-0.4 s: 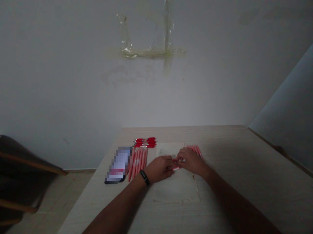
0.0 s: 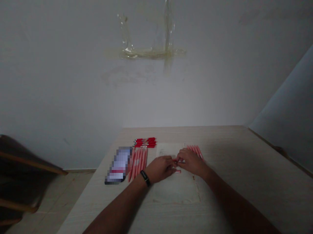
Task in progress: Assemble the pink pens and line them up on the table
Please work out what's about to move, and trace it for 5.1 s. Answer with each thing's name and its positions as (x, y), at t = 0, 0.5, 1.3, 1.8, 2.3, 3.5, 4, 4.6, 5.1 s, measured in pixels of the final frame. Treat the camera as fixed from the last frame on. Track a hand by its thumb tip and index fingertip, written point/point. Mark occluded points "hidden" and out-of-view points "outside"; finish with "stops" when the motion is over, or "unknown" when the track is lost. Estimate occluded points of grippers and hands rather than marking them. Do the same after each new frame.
white ink refill: hidden hidden (172, 163) (169, 158) (168, 157) (169, 158) (171, 160) (171, 157) (167, 156)
left hand: (175, 172)/(176, 169) (167, 162)/(169, 163) (169, 165)/(169, 165) (167, 162)/(164, 163) (167, 161)/(164, 161) (166, 162)/(165, 161) (166, 162)/(168, 161) (167, 162)/(168, 160) (166, 161)/(165, 160)
right hand: (178, 164)/(179, 163) (178, 164)/(178, 164) (177, 163)/(177, 163) (177, 161)/(177, 162) (177, 166)/(175, 165) (181, 157)/(180, 158) (179, 159)/(178, 160) (178, 154)/(178, 154) (175, 162)/(175, 161)

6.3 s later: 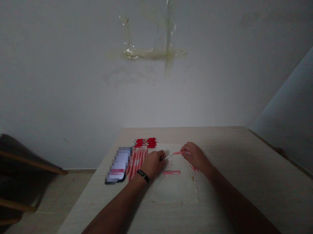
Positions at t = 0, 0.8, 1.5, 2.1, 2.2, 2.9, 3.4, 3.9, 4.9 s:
pink pen barrel with white label: (172, 172) (172, 172) (172, 172) (172, 172) (172, 172) (172, 172) (173, 172) (174, 168) (163, 152)
pink pen grip section: (179, 153) (179, 154) (176, 157) (173, 159) (172, 159) (176, 156) (182, 151) stops
white ink refill: (168, 157) (168, 157) (168, 159) hidden hidden hidden (178, 148) (179, 149) (173, 151)
left hand: (162, 161)/(164, 160) (162, 161)/(165, 160) (165, 161)/(169, 159) (168, 165)/(175, 154) (169, 166)/(176, 154) (172, 164)/(175, 146) (176, 172)/(175, 168) (174, 170)/(176, 170) (163, 156)/(166, 154)
right hand: (183, 153)/(182, 153) (183, 154)/(182, 154) (179, 158)/(179, 158) (175, 160)/(176, 161) (174, 161)/(176, 162) (179, 158)/(177, 157) (183, 153)/(182, 153) (184, 154)/(182, 153) (185, 155)/(182, 154)

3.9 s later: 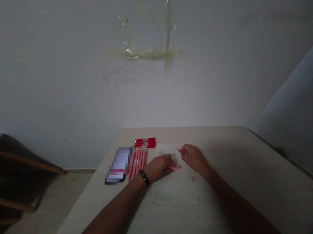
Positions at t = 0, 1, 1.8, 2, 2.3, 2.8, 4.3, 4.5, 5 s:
pink pen barrel with white label: (173, 168) (163, 152) (163, 155) stops
pink pen grip section: (182, 151) (181, 153) (179, 154) (178, 154) (176, 155) (177, 153) (177, 154) stops
white ink refill: (179, 150) (173, 151) (171, 154) (171, 155) hidden hidden hidden hidden hidden
left hand: (173, 170)/(176, 170) (163, 156)/(165, 154) (164, 158)/(167, 155) stops
right hand: (183, 154)/(182, 154) (185, 155)/(182, 155) (183, 154)/(180, 154) (182, 155)/(179, 154) (182, 155)/(178, 155) (180, 156)/(177, 152) (178, 157)/(179, 155) stops

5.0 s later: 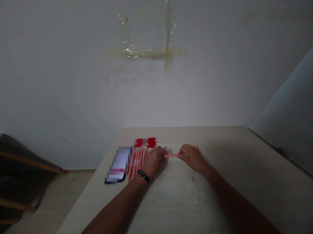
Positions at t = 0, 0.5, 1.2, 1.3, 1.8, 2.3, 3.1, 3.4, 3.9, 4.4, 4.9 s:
left hand: (164, 158)/(168, 156) (164, 159)/(168, 157) (164, 159)/(169, 158) (164, 159)/(168, 158) (166, 159)/(170, 158) (169, 160)/(170, 159) (173, 157)/(170, 154) stops
right hand: (178, 156)/(180, 157) (177, 156)/(180, 157) (177, 156)/(181, 158) (178, 155)/(182, 160) (179, 152)/(183, 162) (183, 148)/(184, 155) (182, 157)/(180, 155) (181, 155)/(181, 156) (182, 156)/(180, 156) stops

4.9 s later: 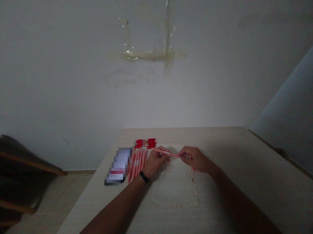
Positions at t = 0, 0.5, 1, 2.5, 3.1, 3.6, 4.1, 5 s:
pink pen barrel with white label: (162, 151) (164, 152) (170, 154) (182, 159) (181, 152) (184, 152) (182, 152) (179, 151)
pink pen grip section: (177, 155) (179, 150) (184, 150) (172, 161) (171, 157) (177, 161) (174, 159) (168, 155)
left hand: (172, 156)/(169, 155) (171, 155)/(169, 154) (172, 156)/(171, 156) (174, 163)/(173, 161) (172, 158)/(171, 158) (173, 177)/(174, 158) (171, 180)/(173, 159) (171, 157)/(171, 157)
right hand: (181, 159)/(179, 158) (184, 152)/(185, 152) (190, 146)/(188, 151) (183, 148)/(181, 154) (184, 147)/(183, 149) (178, 156)/(180, 160) unknown

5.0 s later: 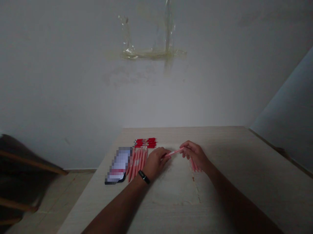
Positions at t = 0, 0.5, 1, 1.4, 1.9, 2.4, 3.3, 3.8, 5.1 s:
pink pen barrel with white label: (179, 150) (179, 150) (178, 152) (179, 154) (182, 167) (207, 153) (208, 163) stops
pink pen grip section: (168, 155) (167, 154) (167, 154) (167, 154) (172, 162) (202, 144) (203, 151) (202, 151) hidden
left hand: (171, 157)/(171, 156) (169, 155)/(170, 154) (170, 155)/(171, 154) (169, 156)/(171, 155) (172, 163)/(175, 157) (168, 160)/(172, 149) (170, 161)/(172, 151) (169, 161)/(173, 152) (148, 153)/(151, 147)
right hand: (183, 149)/(181, 150) (185, 149)/(182, 151) (184, 150)/(183, 153) (184, 152)/(184, 155) (178, 168)/(176, 165) (207, 152)/(207, 152) (207, 155)/(207, 155) (207, 154)/(206, 155) (195, 149)/(197, 152)

